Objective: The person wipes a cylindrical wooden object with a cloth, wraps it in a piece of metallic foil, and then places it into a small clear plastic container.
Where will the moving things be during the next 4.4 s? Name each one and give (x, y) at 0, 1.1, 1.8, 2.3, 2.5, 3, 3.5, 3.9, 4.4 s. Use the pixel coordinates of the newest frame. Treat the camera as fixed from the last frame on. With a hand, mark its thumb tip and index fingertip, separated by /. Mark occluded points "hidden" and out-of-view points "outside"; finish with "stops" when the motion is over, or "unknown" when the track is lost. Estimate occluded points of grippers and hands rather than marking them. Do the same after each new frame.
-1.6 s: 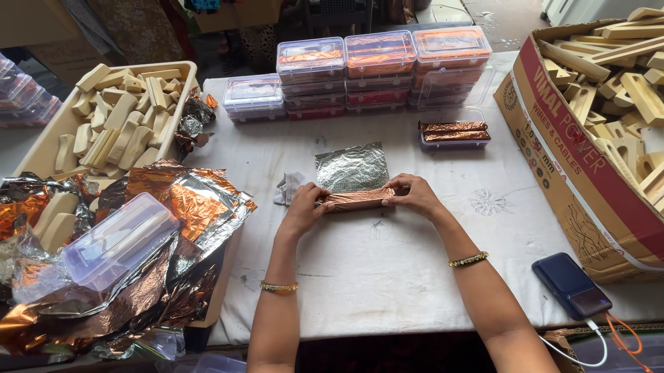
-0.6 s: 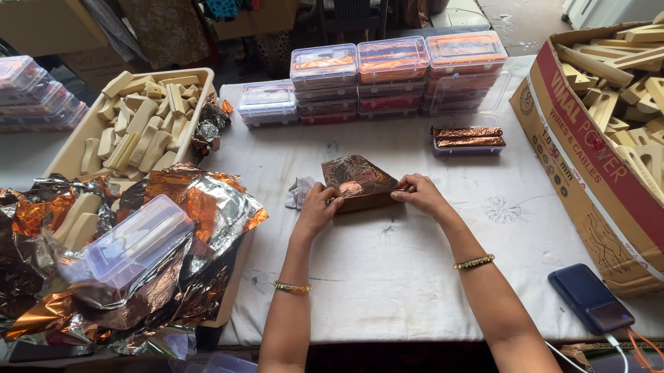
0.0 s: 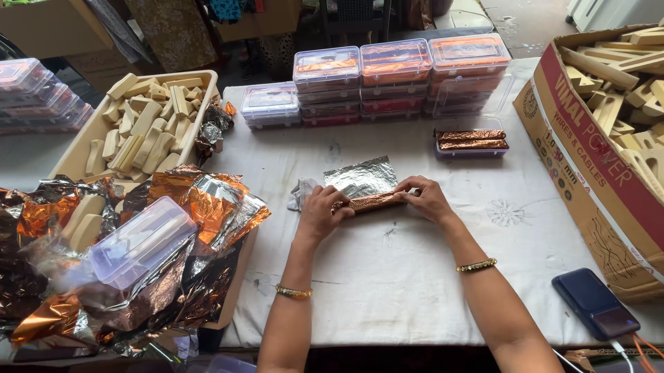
left hand: (354, 212)/(346, 202) (362, 211)/(371, 197) (364, 211)/(369, 197) (365, 210)/(370, 194) (366, 211)/(367, 200) (366, 215)/(369, 200) (365, 209)/(370, 199) (359, 199)/(369, 192) (366, 210)/(367, 191)
right hand: (393, 195)/(395, 194) (381, 173)/(383, 169) (387, 214)/(386, 200) (394, 212)/(389, 194) (395, 215)/(391, 200) (383, 176)/(390, 152) (392, 168)/(392, 168) stops

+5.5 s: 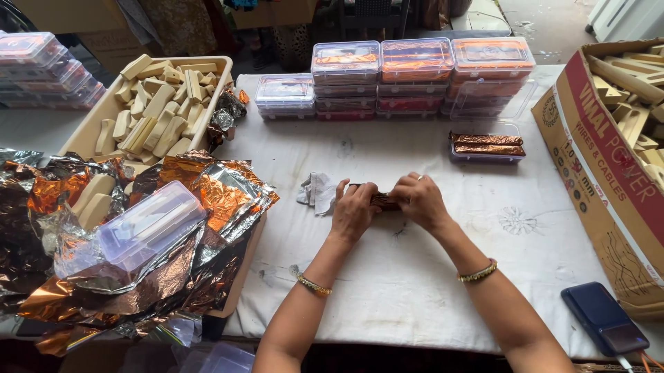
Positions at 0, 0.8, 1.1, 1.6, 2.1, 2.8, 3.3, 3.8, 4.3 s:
small white cloth: (316, 192) (316, 192) (316, 192) (316, 192) (316, 192) (316, 192) (316, 192) (323, 191) (296, 197)
left hand: (379, 208)/(375, 193) (371, 202)/(373, 201) (372, 205)/(371, 204) (371, 201)/(372, 199) (375, 208)/(377, 196) (370, 204)/(381, 197) (371, 206)/(379, 200) (314, 192)/(316, 173) (381, 209)/(384, 185)

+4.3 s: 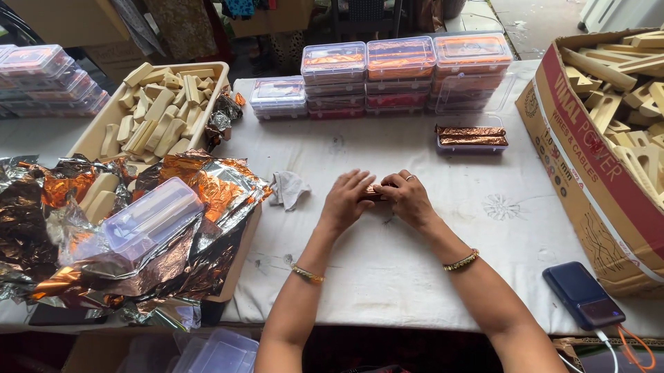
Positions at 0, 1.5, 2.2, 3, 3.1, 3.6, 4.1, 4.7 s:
copper foil-wrapped wooden piece: (373, 192) (372, 191) (375, 193) (380, 190) (381, 192) (380, 190) (414, 152) (482, 128)
left hand: (369, 199)/(371, 176) (368, 195)/(368, 189) (373, 198)/(373, 188) (372, 197)/(371, 188) (372, 198)/(372, 188) (375, 197)/(373, 187) (407, 157)/(403, 149) (472, 130)/(474, 125)
right hand: (386, 192)/(375, 187) (383, 191)/(373, 187) (386, 193)/(379, 190) (426, 157)/(427, 139) (480, 143)/(484, 130) outside (496, 145)/(510, 123) (502, 153)/(518, 143)

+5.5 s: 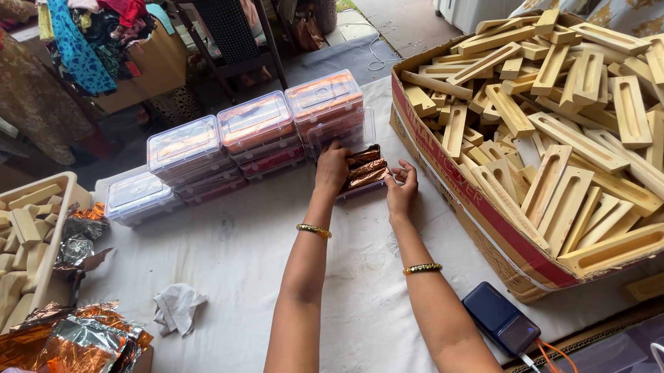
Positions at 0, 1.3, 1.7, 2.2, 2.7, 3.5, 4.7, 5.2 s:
copper foil-wrapped wooden piece: (357, 161) (363, 163) (363, 163) (363, 160) (350, 166) (353, 168) (343, 170) (340, 166)
small clear plastic container with hinged lid: (359, 176) (359, 176) (359, 176) (359, 176) (359, 176) (359, 176) (345, 176) (341, 171)
left hand: (352, 159)/(351, 154) (351, 162)/(353, 163) (356, 170)/(356, 162) (377, 164)/(367, 149) (380, 176)/(374, 156) (312, 155)/(306, 144) (340, 201)/(333, 186) (334, 193)/(315, 172)
right hand: (387, 175)/(398, 161) (384, 178)/(392, 166) (384, 178)/(390, 166) (382, 177)/(390, 165) (385, 174)/(386, 148) (387, 158)/(389, 137) (375, 190)/(369, 164) (374, 181)/(377, 155)

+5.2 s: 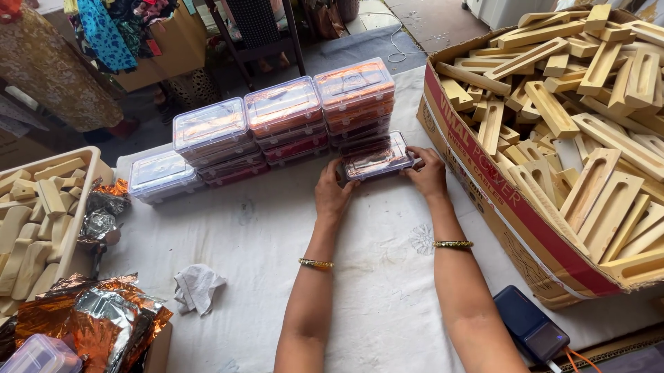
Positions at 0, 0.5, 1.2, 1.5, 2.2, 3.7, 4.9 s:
copper foil-wrapped wooden piece: (375, 154) (372, 154) (358, 161) stops
small white cloth: (198, 287) (198, 287) (198, 287) (198, 287) (198, 287) (149, 313) (258, 280)
small clear plastic container with hinged lid: (377, 160) (374, 158) (360, 165) stops
slotted wooden piece: hidden hidden hidden hidden hidden (312, 271) (278, 293)
rounded wooden piece: hidden hidden hidden hidden hidden (440, 257) (409, 236)
left hand: (359, 183)/(341, 161) (357, 182)/(338, 155) (292, 225)/(280, 203) (258, 237)/(247, 222) (250, 253)/(237, 233) (203, 277)/(193, 252) (257, 276)/(275, 249)
right hand: (400, 173)/(405, 147) (403, 172)/(404, 142) (425, 190)/(449, 157) (345, 250)/(354, 218) (566, 139)/(616, 103) (295, 232)/(311, 199) (270, 273)/(261, 251)

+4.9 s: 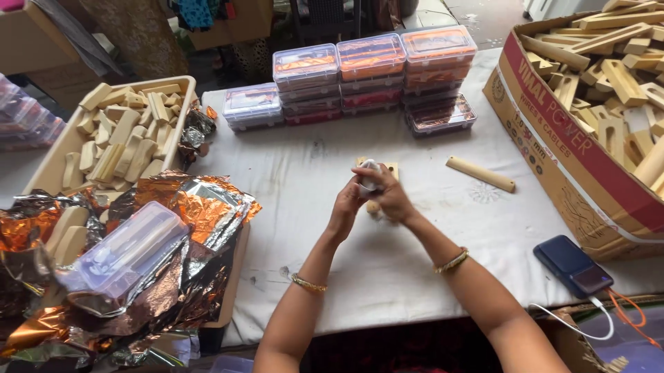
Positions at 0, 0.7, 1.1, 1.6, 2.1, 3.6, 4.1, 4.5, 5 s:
small white cloth: (369, 176) (385, 183) (388, 192) (384, 173) (385, 177) (383, 171) (373, 177) (355, 193) (385, 168)
slotted wooden piece: (368, 189) (368, 189) (368, 189) (375, 181) (363, 175) (343, 168) stops
slotted wooden piece: (392, 176) (392, 176) (392, 176) (393, 189) (384, 187) (381, 159) (375, 154) (347, 163) (373, 176)
left hand: (356, 184)/(368, 169) (399, 248)/(408, 212) (395, 251)/(408, 227) (398, 231)/(408, 219) (379, 197)/(378, 181) (375, 172)/(373, 157) (365, 168)/(368, 155) (339, 163)/(352, 151) (360, 171)/(373, 162)
right hand: (357, 191)/(353, 171) (388, 181)/(375, 165) (398, 195)/(375, 192) (382, 175)/(375, 164) (378, 173)/(371, 164) (391, 157)/(385, 138) (376, 166)/(380, 141) (353, 184)/(345, 169) (373, 171)/(384, 162)

